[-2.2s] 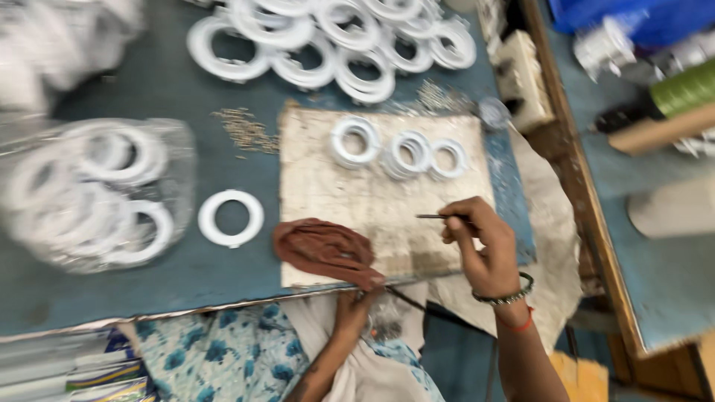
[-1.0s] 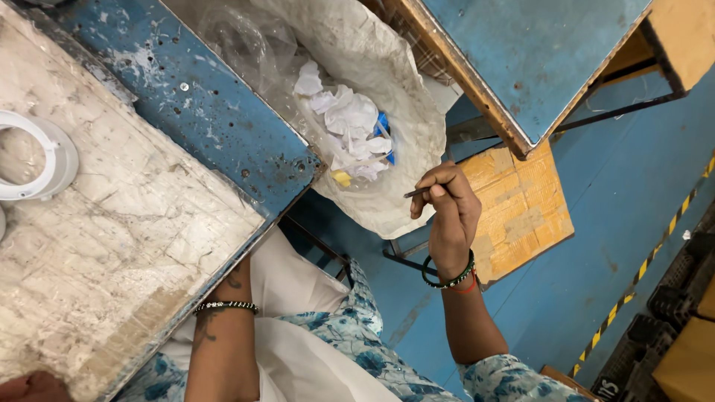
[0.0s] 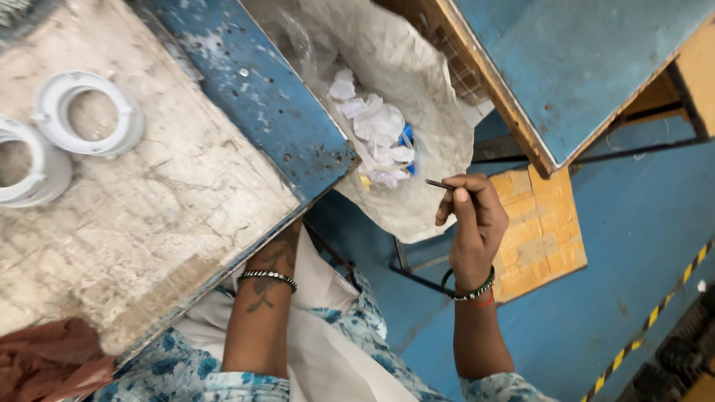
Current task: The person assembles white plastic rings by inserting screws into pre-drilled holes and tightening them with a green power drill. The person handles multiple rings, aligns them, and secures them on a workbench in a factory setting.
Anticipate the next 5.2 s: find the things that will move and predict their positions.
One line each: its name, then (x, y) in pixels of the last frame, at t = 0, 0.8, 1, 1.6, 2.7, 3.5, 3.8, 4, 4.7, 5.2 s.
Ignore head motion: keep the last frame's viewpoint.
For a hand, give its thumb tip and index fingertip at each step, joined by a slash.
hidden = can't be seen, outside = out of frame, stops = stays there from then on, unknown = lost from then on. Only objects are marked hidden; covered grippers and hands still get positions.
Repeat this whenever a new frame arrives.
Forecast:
dark screwdriver bit: (442, 185) hidden hidden (35, 304) outside outside outside outside (70, 316) (83, 306)
dark screwdriver bit: hidden outside outside outside (154, 288) (138, 270) (160, 297) (193, 234) (273, 81) hidden
left hand: (276, 204)/(273, 194) (226, 314)/(208, 296) (235, 290)/(235, 282) (86, 339)/(81, 304) outside outside/(22, 398) outside outside (102, 338)/(96, 327) (114, 332)/(107, 322)
right hand: (460, 191)/(448, 185) (194, 325)/(201, 314) (135, 375)/(143, 341) unknown

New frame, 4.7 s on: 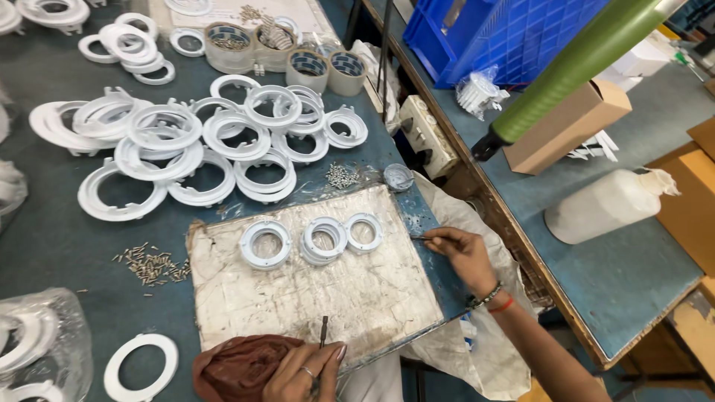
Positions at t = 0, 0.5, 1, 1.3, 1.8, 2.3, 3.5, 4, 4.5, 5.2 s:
green power drill: (581, 65) (581, 65) (581, 65) (581, 65) (581, 65) (607, 80) (630, 131) (654, 124) (665, 121) (655, 124)
dark screwdriver bit: (324, 331) (326, 327) (328, 328) (323, 329) (334, 331) (328, 330) (427, 356) (443, 358) (450, 352) (439, 350)
left hand: (335, 351)/(336, 342) (335, 353)/(336, 343) (332, 356)/(336, 343) (310, 355)/(321, 325) (317, 348)/(321, 328) (316, 345)/(323, 334) (417, 351)/(419, 333) (428, 347)/(434, 328) (434, 345)/(443, 328) (445, 332)/(445, 317)
right hand: (435, 239)/(427, 233) (420, 243)/(418, 219) (425, 239)/(431, 204) (413, 259)/(412, 238) (361, 309)/(357, 292) (505, 173)/(490, 151) (461, 324)/(454, 285) (464, 333)/(461, 279) (473, 323)/(471, 272) (476, 332)/(456, 286)

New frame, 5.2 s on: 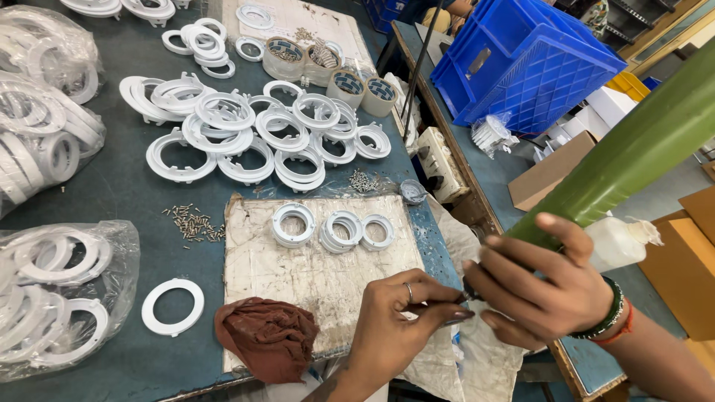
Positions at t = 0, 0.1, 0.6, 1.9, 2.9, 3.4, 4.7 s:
green power drill: (637, 145) (609, 149) (532, 223) (582, 221) (487, 184) stops
dark screwdriver bit: (461, 298) (453, 288) (457, 265) (473, 275) (482, 230) (487, 209) (487, 209)
large white plastic ring: (315, 111) (315, 111) (315, 111) (339, 109) (376, 314) (352, 295) (349, 293)
small white plastic ring: (342, 229) (342, 229) (342, 229) (342, 229) (342, 229) (342, 229) (367, 290)
left hand: (459, 309)/(460, 298) (449, 302)/(452, 285) (380, 286)/(382, 265) (343, 123)/(338, 118) (365, 349)/(368, 340) (350, 332)/(349, 314) (353, 328)/(334, 271)
right hand: (487, 308)/(475, 267) (510, 303)/(502, 259) (523, 224)/(526, 212) (504, 237)/(515, 230) (468, 286)/(474, 282) (398, 280)/(395, 270) (388, 306)/(378, 293)

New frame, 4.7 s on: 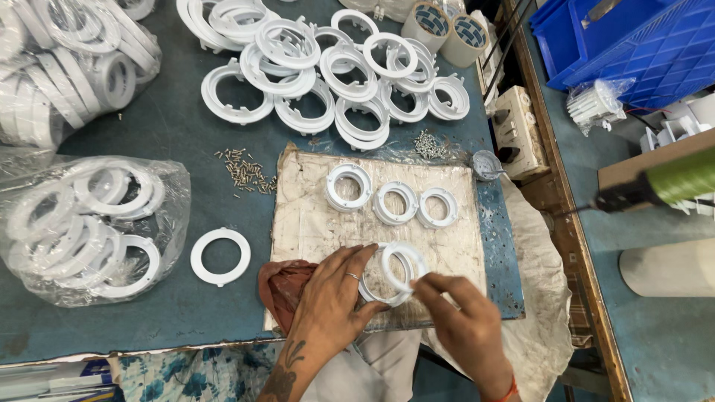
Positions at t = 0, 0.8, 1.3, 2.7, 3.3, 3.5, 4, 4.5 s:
large white plastic ring: (385, 276) (385, 276) (388, 271) (400, 269) (395, 266) stops
small white plastic ring: (403, 267) (388, 271) (389, 270) (401, 271) (396, 270) stops
left hand: (384, 307)/(371, 245) (384, 305)/(382, 258) (387, 301)/(382, 270) (395, 300)/(385, 272) (392, 297)/(382, 273) (390, 296)/(381, 274) (391, 296)/(380, 278) (390, 295)/(383, 272)
right hand: (426, 293)/(418, 280) (413, 304)/(398, 286) (425, 299)/(401, 279) (422, 291)/(409, 283) (421, 290)/(407, 276) (417, 286)/(408, 274) (421, 286)/(404, 278) (415, 260)/(415, 248)

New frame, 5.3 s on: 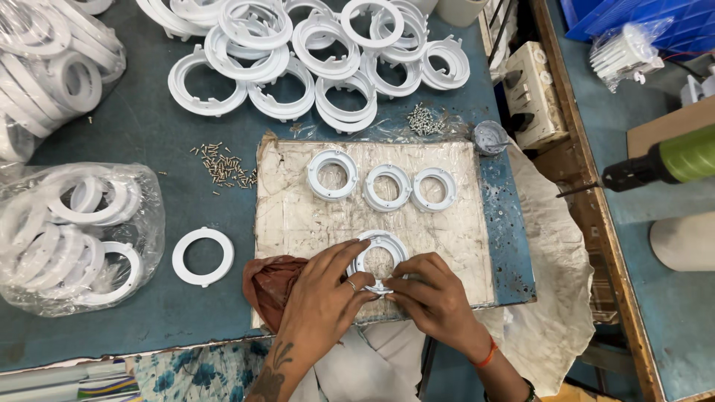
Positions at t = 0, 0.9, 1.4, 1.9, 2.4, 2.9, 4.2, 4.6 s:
green power drill: (681, 157) (681, 157) (681, 157) (681, 157) (681, 157) (681, 157) (681, 157) outside
large white plastic ring: (378, 262) (398, 288) (399, 286) (394, 284) (394, 293) (393, 291) (392, 252) (431, 281)
small white plastic ring: (378, 262) (397, 281) (398, 279) (394, 278) (396, 285) (396, 283) (389, 252) (426, 276)
left hand: (371, 295)/(366, 281) (396, 303)/(386, 281) (388, 303)/(386, 278) (384, 300)/(380, 282) (388, 307)/(384, 289) (386, 305)/(383, 288) (390, 287)/(393, 264) (464, 279)/(475, 240)
right hand: (391, 297)/(388, 282) (415, 293)/(408, 283) (412, 292)/(407, 281) (394, 230)/(388, 220) (245, 193)/(237, 189) (238, 194)/(236, 186) (498, 235)/(501, 229) (619, 181)/(605, 138)

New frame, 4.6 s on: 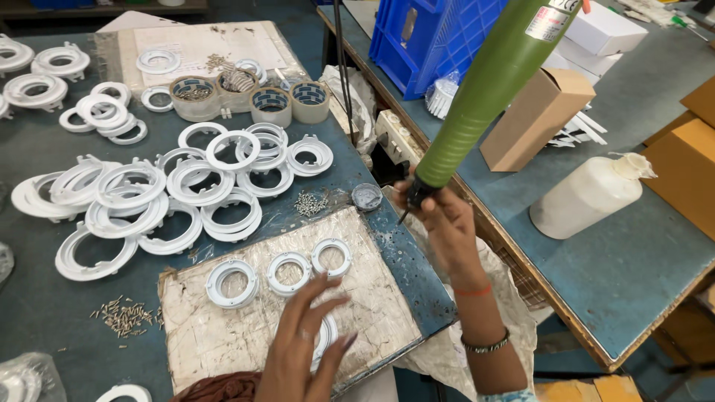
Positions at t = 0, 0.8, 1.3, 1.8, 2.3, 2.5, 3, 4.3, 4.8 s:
green power drill: (494, 84) (419, 140) (437, 151) (451, 163) (438, 158) (433, 157) stops
dark screwdriver bit: (402, 218) hidden hidden hidden hidden (354, 329) (353, 334) hidden (346, 326)
left hand: (348, 334)/(342, 296) (399, 246)/(390, 194) (411, 257)/(414, 207) (416, 268)/(425, 209) (404, 261)/(415, 209) (401, 263)/(414, 208) (399, 266)/(415, 216) (396, 269)/(410, 216) (393, 265)/(408, 207)
right hand: (428, 205)/(415, 175) (349, 297)/(363, 259) (360, 307)/(374, 264) (355, 317)/(365, 277) (349, 325)/(361, 272) (367, 319)/(359, 281) (369, 319)/(369, 283) (348, 328)/(358, 268) (357, 317)/(356, 279)

